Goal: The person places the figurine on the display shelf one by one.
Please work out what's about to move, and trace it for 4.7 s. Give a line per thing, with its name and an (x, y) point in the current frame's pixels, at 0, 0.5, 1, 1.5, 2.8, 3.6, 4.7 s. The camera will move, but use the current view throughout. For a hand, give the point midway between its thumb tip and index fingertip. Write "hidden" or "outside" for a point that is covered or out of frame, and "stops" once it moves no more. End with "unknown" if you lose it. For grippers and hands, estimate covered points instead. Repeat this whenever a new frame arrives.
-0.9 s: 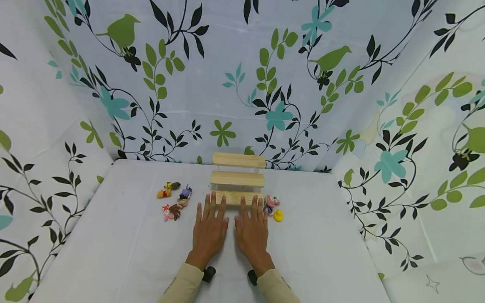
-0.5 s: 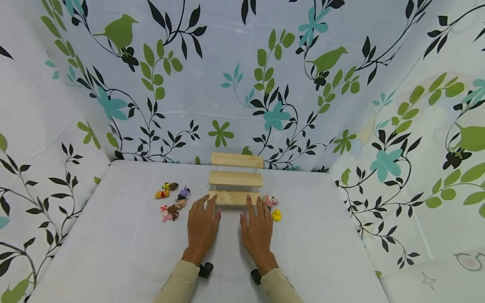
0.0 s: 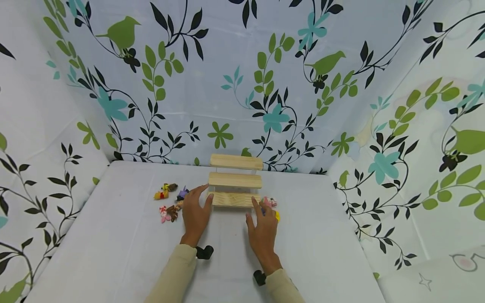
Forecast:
pink figurine with green and white top: (270, 202) (270, 202) (270, 202) (270, 202) (268, 204) (267, 204) (258, 165)
left hand: (207, 189) (209, 179) stops
right hand: (246, 205) (256, 203) (264, 200) (270, 200) (266, 200) (265, 202) (255, 164)

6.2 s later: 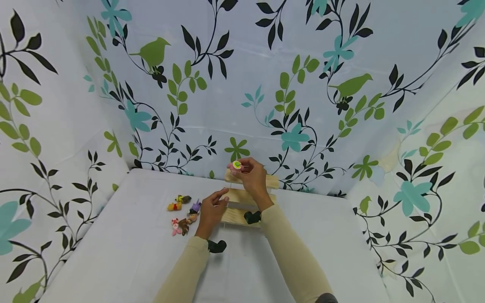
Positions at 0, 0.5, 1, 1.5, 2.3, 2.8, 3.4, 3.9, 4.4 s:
right hand: (231, 167) (230, 169) (231, 169) (251, 170) (279, 192) (281, 209) (283, 230) (283, 238) (283, 240)

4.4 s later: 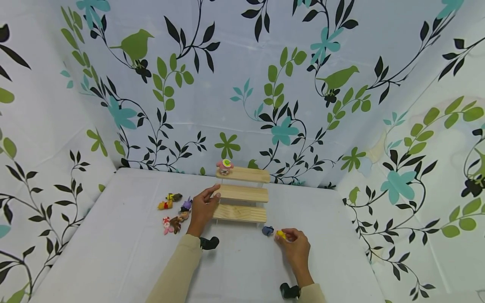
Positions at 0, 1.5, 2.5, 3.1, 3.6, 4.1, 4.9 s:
yellow duck figurine: (281, 235) (273, 205) (262, 187) (251, 175) (244, 171) stops
right hand: (276, 233) (270, 202) (260, 184) (250, 172) (242, 169) (239, 171) (245, 168)

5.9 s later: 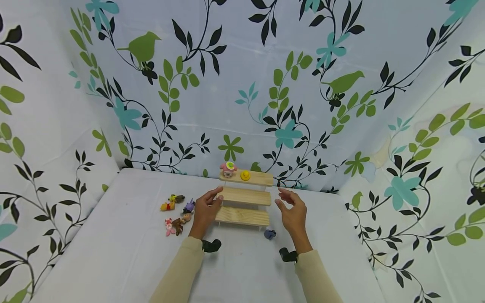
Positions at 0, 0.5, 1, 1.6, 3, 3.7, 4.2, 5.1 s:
small blue figurine: (270, 234) (270, 234) (270, 234) (270, 234) (272, 235) (277, 226) (279, 218) (277, 197)
right hand: (273, 193) (271, 212) (268, 223) (266, 233) (266, 234) (270, 226) (272, 217) (271, 196)

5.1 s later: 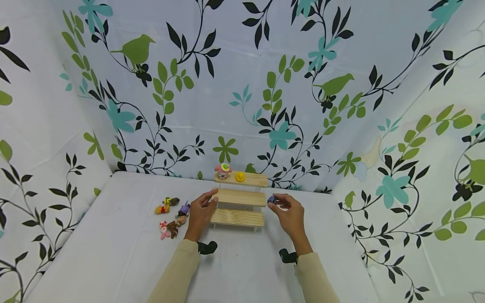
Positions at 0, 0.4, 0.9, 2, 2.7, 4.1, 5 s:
small blue figurine: (272, 199) (268, 192) (265, 183) (259, 175) stops
right hand: (266, 198) (264, 191) (260, 183) (253, 174) (253, 175) (256, 196) (254, 195)

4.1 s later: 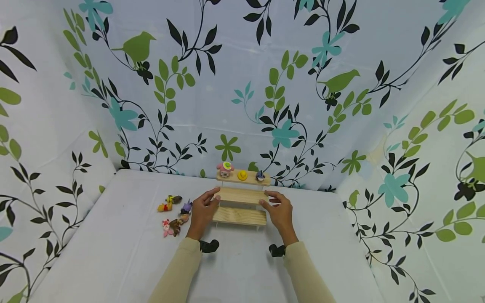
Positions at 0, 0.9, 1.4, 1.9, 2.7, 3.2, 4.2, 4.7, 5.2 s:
purple and black figurine: (186, 207) (186, 207) hidden hidden (187, 204) (189, 200) (207, 191) (218, 191) (223, 194)
left hand: (216, 192) (215, 190) (204, 189) (188, 195) (187, 203) (189, 198) (205, 189) (215, 191) (219, 193)

